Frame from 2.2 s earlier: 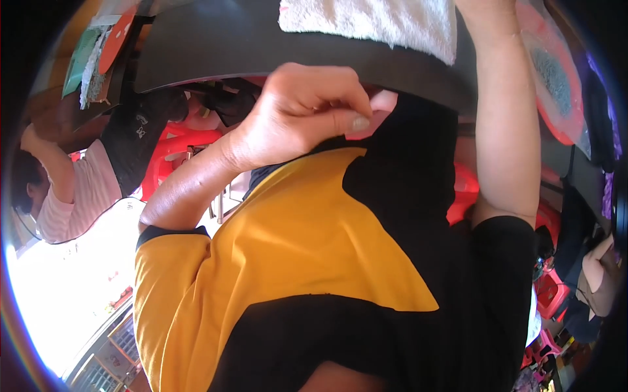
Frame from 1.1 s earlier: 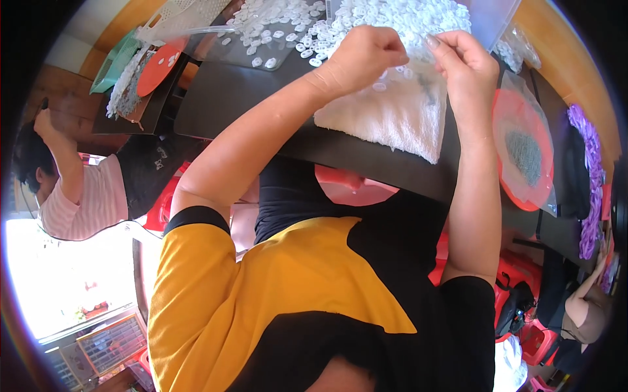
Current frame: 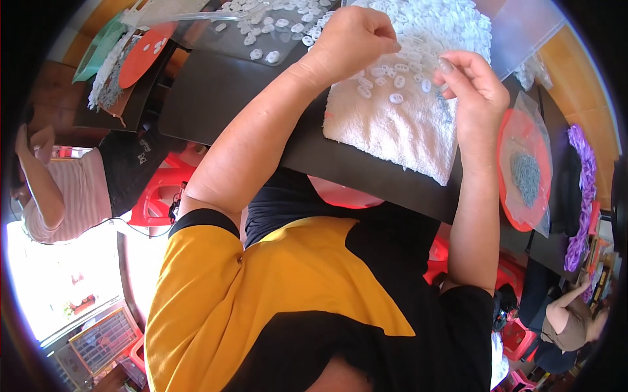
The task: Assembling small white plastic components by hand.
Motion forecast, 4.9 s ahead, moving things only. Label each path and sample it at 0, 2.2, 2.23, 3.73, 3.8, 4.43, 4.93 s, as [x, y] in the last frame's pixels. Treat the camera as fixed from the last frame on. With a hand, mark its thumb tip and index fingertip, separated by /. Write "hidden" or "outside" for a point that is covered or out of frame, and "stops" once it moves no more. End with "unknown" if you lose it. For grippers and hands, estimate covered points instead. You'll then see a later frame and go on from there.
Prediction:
left hand: [400, 48]/[394, 45] [423, 62]/[422, 67] [423, 62]/[423, 66] [422, 64]/[419, 65] [422, 64]/[419, 65] [422, 60]/[420, 65] [419, 66]/[417, 69]
right hand: [443, 65]/[442, 60] [436, 63]/[435, 63] [436, 64]/[434, 63] [438, 73]/[438, 67] [440, 74]/[437, 67] [439, 73]/[437, 65] [433, 72]/[433, 69]

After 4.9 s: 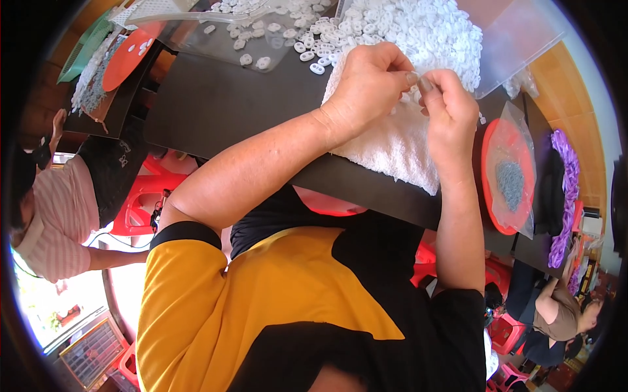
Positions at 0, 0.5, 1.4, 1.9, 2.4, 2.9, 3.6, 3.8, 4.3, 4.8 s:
small white oval plastic piece: [416, 77] [410, 69] [381, 35] [386, 39] [382, 35] [390, 43] [409, 64] [409, 66] [407, 67] [405, 72]
left hand: [412, 77]/[409, 80] [406, 71]/[403, 73] [378, 32]/[376, 37] [383, 37]/[381, 41] [377, 32]/[378, 37] [385, 39]/[384, 44] [407, 61]/[403, 65] [407, 63]/[402, 68] [402, 67]/[398, 72] [398, 72]/[396, 75]
right hand: [425, 84]/[426, 81] [427, 77]/[423, 76] [411, 89]/[404, 85] [397, 80]/[385, 74] [396, 75]/[394, 71] [397, 69]/[394, 66] [421, 72]/[422, 69] [423, 73]/[423, 66] [414, 71]/[412, 74] [414, 74]/[414, 74]

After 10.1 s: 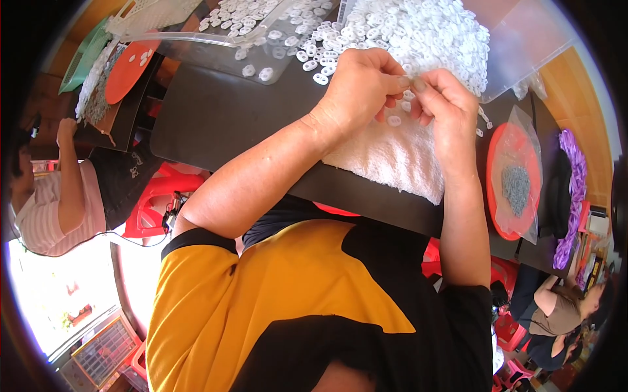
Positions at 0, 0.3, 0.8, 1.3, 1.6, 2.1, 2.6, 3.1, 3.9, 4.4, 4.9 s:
small white oval plastic piece: [410, 79] [410, 78] [408, 82] [400, 73] [388, 62] hidden hidden hidden hidden hidden hidden
small white oval plastic piece: hidden hidden hidden hidden hidden hidden hidden hidden [405, 65] [424, 58] [425, 68]
left hand: [407, 81]/[403, 87] [405, 79]/[400, 86] [406, 84]/[401, 89] [391, 68]/[392, 72] [381, 56]/[381, 61] [570, 118]/[562, 106] [541, 60]/[536, 56] [360, 82]/[357, 76] [398, 72]/[399, 67] [421, 71]/[417, 50] [418, 76]/[415, 67]
right hand: [416, 80]/[413, 88] [418, 80]/[413, 83] [414, 85]/[412, 87] [422, 77]/[423, 79] [431, 86]/[425, 88] [430, 198]/[432, 195] [413, 220]/[418, 218] [431, 209]/[436, 207] [459, 73]/[455, 73] [435, 55]/[434, 57] [433, 62]/[431, 62]

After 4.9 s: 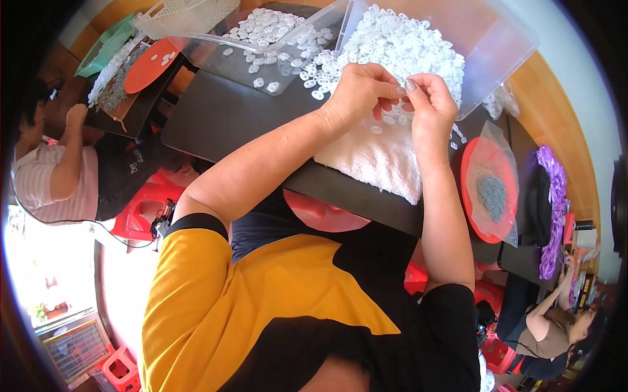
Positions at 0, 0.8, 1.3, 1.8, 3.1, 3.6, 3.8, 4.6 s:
small white oval plastic piece: [403, 88] [394, 80] [397, 84] [395, 82] [390, 88] [389, 82] [390, 83] [385, 87]
left hand: [398, 94]/[395, 88] [389, 83]/[392, 81] [392, 85]/[394, 84] [390, 85]/[390, 83] [387, 89]/[386, 91] [384, 84]/[383, 83] stops
right hand: [409, 82]/[408, 83] [407, 87]/[404, 86] [405, 88]/[404, 87] [402, 88]/[402, 88] [395, 90]/[390, 96] [398, 89]/[397, 83] [399, 90]/[396, 84] [392, 91]/[387, 93]

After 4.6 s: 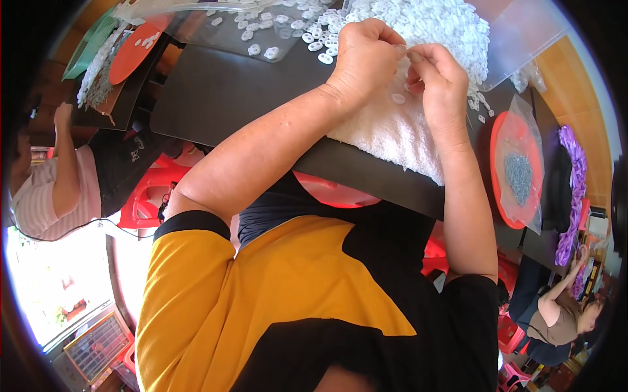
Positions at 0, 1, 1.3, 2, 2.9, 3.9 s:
small white oval plastic piece: [406, 49] [405, 57] [405, 59] [400, 39] [415, 48] [421, 53]
left hand: [400, 48]/[400, 46] [399, 54]/[396, 54] [399, 58]/[400, 59] [395, 41]/[394, 39] [412, 48]/[409, 46] [417, 55]/[414, 52]
right hand: [415, 55]/[408, 57] [410, 62]/[405, 65] [410, 63]/[405, 65] [411, 88]/[410, 85] [434, 60]/[429, 53] [444, 56]/[435, 43]

